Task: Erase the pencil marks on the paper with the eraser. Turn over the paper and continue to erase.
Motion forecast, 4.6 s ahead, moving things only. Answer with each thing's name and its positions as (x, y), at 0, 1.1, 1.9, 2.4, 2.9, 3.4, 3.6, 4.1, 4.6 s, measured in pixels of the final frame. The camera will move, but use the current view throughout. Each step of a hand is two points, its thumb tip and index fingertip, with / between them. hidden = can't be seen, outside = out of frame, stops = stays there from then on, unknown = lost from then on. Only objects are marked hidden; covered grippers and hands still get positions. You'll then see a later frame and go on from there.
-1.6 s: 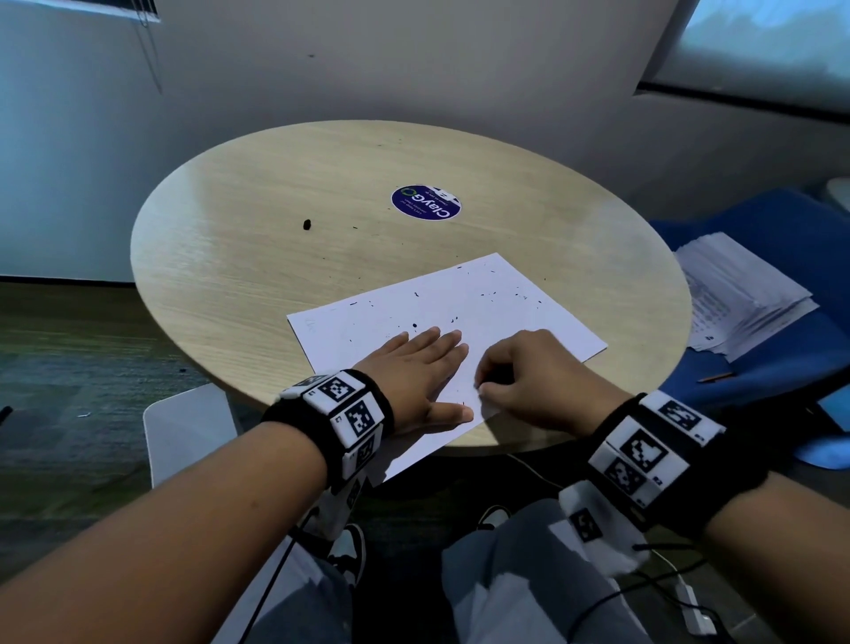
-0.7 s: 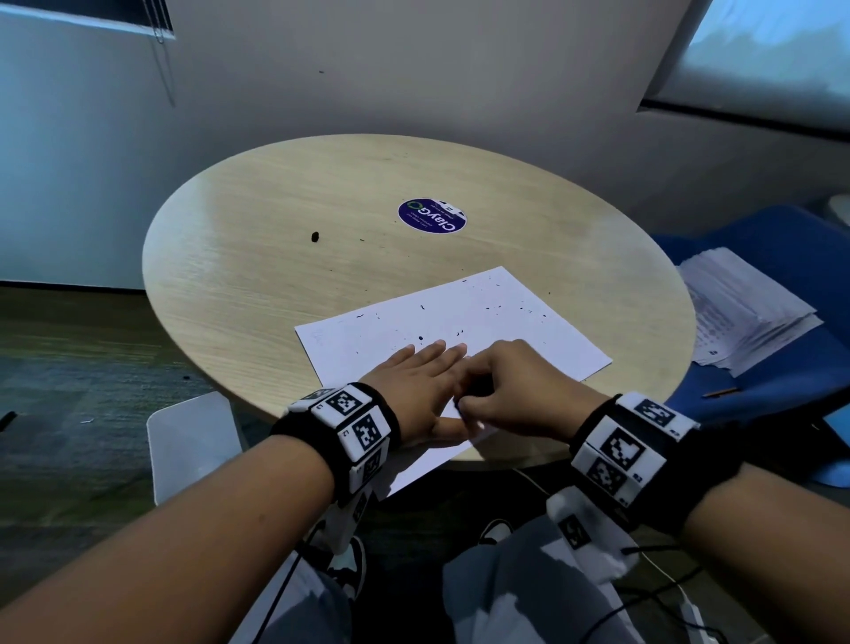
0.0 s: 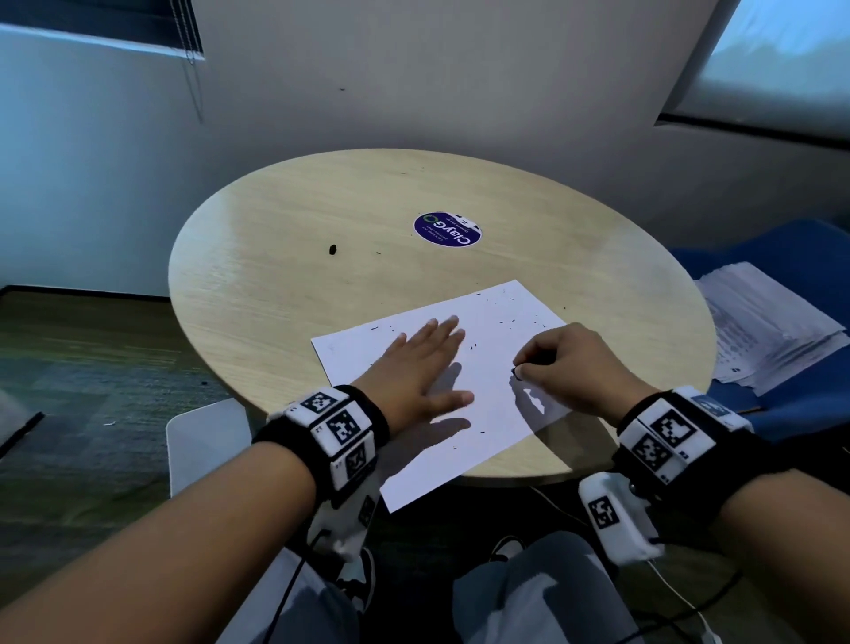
white sheet of paper: (461, 373) (447, 379) (446, 384) (465, 372) (471, 370) (468, 366) (464, 363) (465, 361) (471, 364)
small black eraser: (515, 370) (399, 400) (451, 347) (495, 267) (455, 271) stops
left hand: (468, 389)/(457, 326) (392, 413)/(364, 336) (389, 411)/(365, 337) (369, 376)/(377, 312) (400, 316)/(392, 294) (371, 305)/(340, 290) (382, 333)/(330, 319) (402, 363)/(357, 352) (388, 357)/(345, 336)
right hand: (526, 368)/(518, 370) (412, 392)/(405, 399) (463, 348)/(457, 350) (500, 266)/(491, 263) (462, 274)/(453, 268) (517, 279)/(524, 286) (542, 332)/(568, 334) (535, 370)/(569, 366) (550, 367)/(576, 365)

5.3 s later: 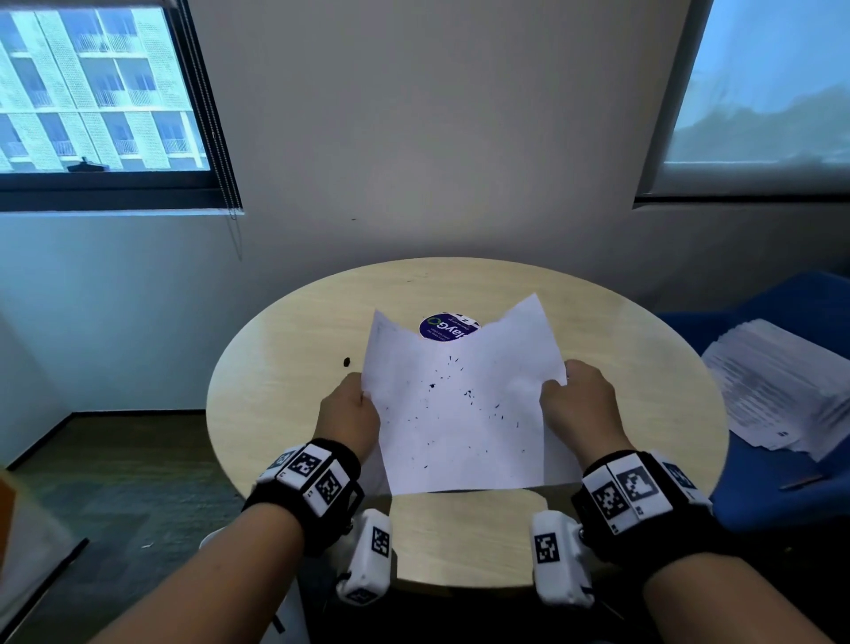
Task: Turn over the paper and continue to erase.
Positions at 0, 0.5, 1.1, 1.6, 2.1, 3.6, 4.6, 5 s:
white sheet of paper: (464, 412) (457, 363) (458, 360) (454, 355) (446, 354) (490, 487) (480, 490) (479, 490)
small black eraser: (459, 375) (459, 375) (459, 375) (459, 375) (459, 375) (459, 375) (378, 428) (379, 417)
black eraser crumbs: (460, 398) (453, 394) (451, 451) (451, 451) (451, 451) hidden hidden hidden
left hand: (357, 392)/(367, 401) (359, 390)/(371, 374) (363, 417)/(370, 398) (355, 425)/(366, 406) (358, 423)/(368, 406) (434, 493)/(416, 438) stops
right hand: (558, 383)/(555, 393) (540, 378)/(537, 383) (542, 413)/(535, 410) (537, 413)/(529, 416) (534, 412)/(528, 437) (473, 366)/(465, 365) (380, 423)/(381, 427) (385, 416)/(389, 422)

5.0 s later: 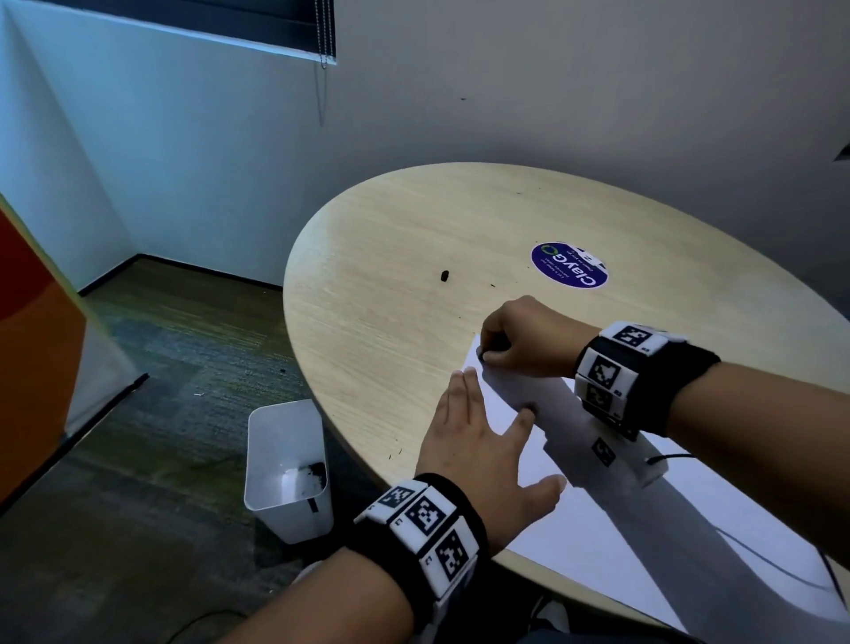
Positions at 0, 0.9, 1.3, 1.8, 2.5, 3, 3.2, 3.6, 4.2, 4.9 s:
small black eraser: (483, 353) (490, 342) (494, 347) (506, 345) (502, 358) (483, 346) (496, 356) (520, 387) (536, 377) (514, 351)
right hand: (493, 356)/(496, 363) (497, 338)/(496, 344) (502, 343)/(501, 348) (509, 342)/(508, 345) (503, 358)/(503, 359) (489, 347)/(491, 355) (502, 355)/(505, 358) (527, 388)/(530, 390) (545, 372)/(546, 377) (521, 347)/(523, 352)

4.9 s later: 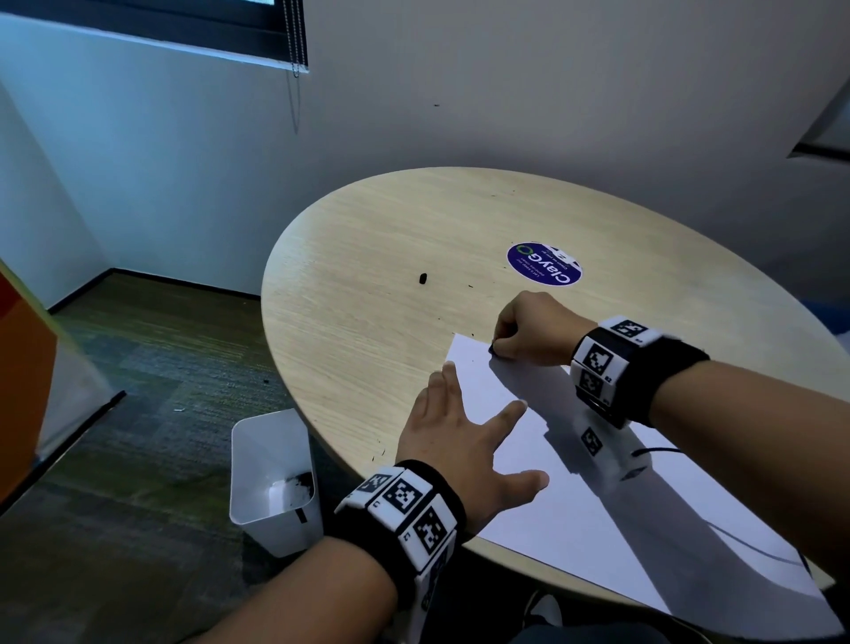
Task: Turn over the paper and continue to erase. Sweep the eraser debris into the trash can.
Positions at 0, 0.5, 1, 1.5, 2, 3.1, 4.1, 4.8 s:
white sheet of paper: (591, 475) (591, 476) (592, 477) (590, 477) (604, 475) (620, 487) (649, 417) (668, 337)
small black eraser: (493, 349) (476, 357) (460, 363) (513, 350) (566, 337) stops
left hand: (542, 472)/(523, 390) (541, 472)/(522, 396) (541, 474)/(518, 400) (541, 474)/(521, 394) (498, 428)/(434, 363) (498, 453)/(423, 405) (460, 352)/(458, 353) (455, 367)/(462, 340)
right hand: (499, 345)/(501, 350) (484, 356)/(488, 361) (465, 354)/(472, 359) (557, 328)/(557, 329) (683, 429)/(704, 402) (759, 521)/(757, 525) (825, 450)/(827, 449) (750, 456)/(768, 460)

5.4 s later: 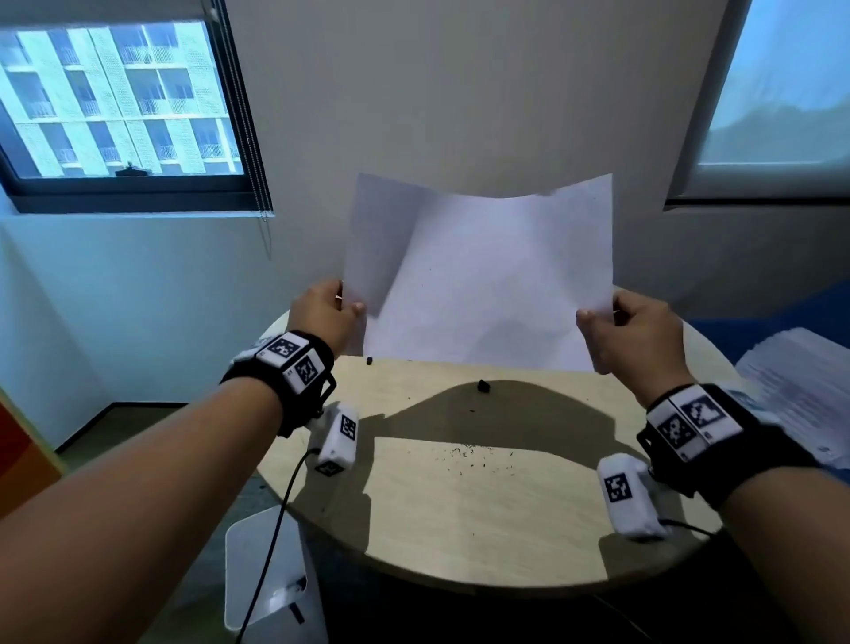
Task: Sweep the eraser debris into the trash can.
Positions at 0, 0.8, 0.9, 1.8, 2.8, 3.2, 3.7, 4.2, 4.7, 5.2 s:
white sheet of paper: (481, 279) (474, 335) (474, 337) (464, 340) stops
black eraser crumbs: (471, 455) (471, 455) (471, 455) (471, 455) (471, 455) (471, 455) (467, 447) (448, 446) stops
left hand: (359, 304)/(355, 303) (393, 340)/(396, 337) (393, 350)/(398, 349) (402, 485)/(359, 433) (423, 496)/(394, 438) (426, 497)/(393, 439) (422, 497)/(393, 439) (415, 492)/(391, 436) (391, 452)/(351, 419) (341, 508)/(319, 448)
right hand: (584, 310)/(592, 331) (555, 340)/(548, 330) (554, 345)/(550, 337) (578, 464)/(625, 444) (523, 455)/(556, 435) (553, 497)/(623, 484) (453, 450)/(500, 425) (423, 461)/(460, 433) (453, 503)/(511, 469) (507, 433)/(541, 415)

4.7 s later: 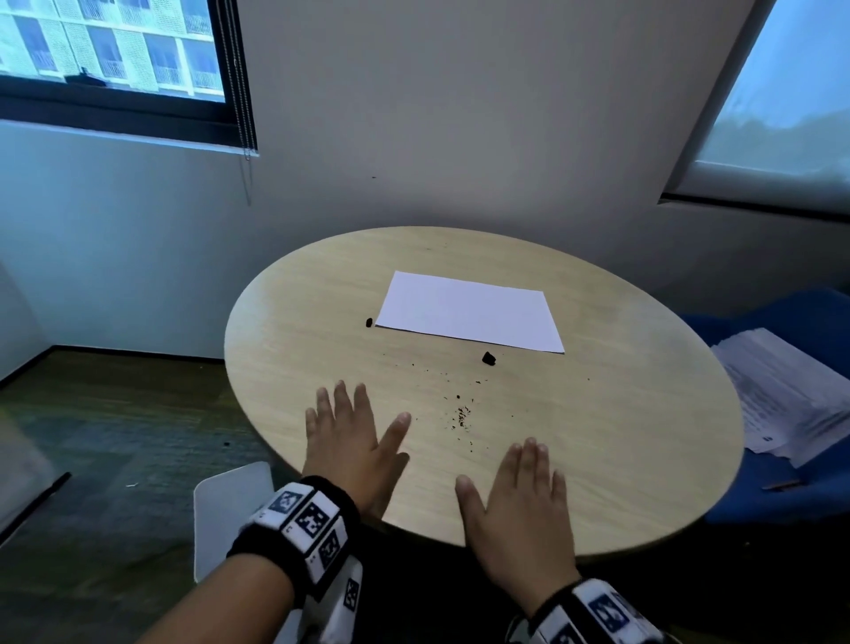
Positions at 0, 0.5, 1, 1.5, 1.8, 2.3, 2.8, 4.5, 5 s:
left hand: (403, 418)/(357, 382) (362, 473)/(323, 409) (366, 481)/(320, 415) (365, 482)/(319, 415) (366, 487)/(320, 417) (364, 486)/(320, 416) (365, 486)/(320, 416) (345, 474)/(315, 413) (282, 514)/(268, 453)
right hand: (469, 472)/(523, 442) (517, 407)/(548, 391) (462, 411)/(470, 385) (431, 430)/(440, 396) (474, 389)/(475, 372) (429, 374)/(440, 356) (406, 370)/(417, 356) (437, 420)/(473, 399) (393, 405)/(423, 384)

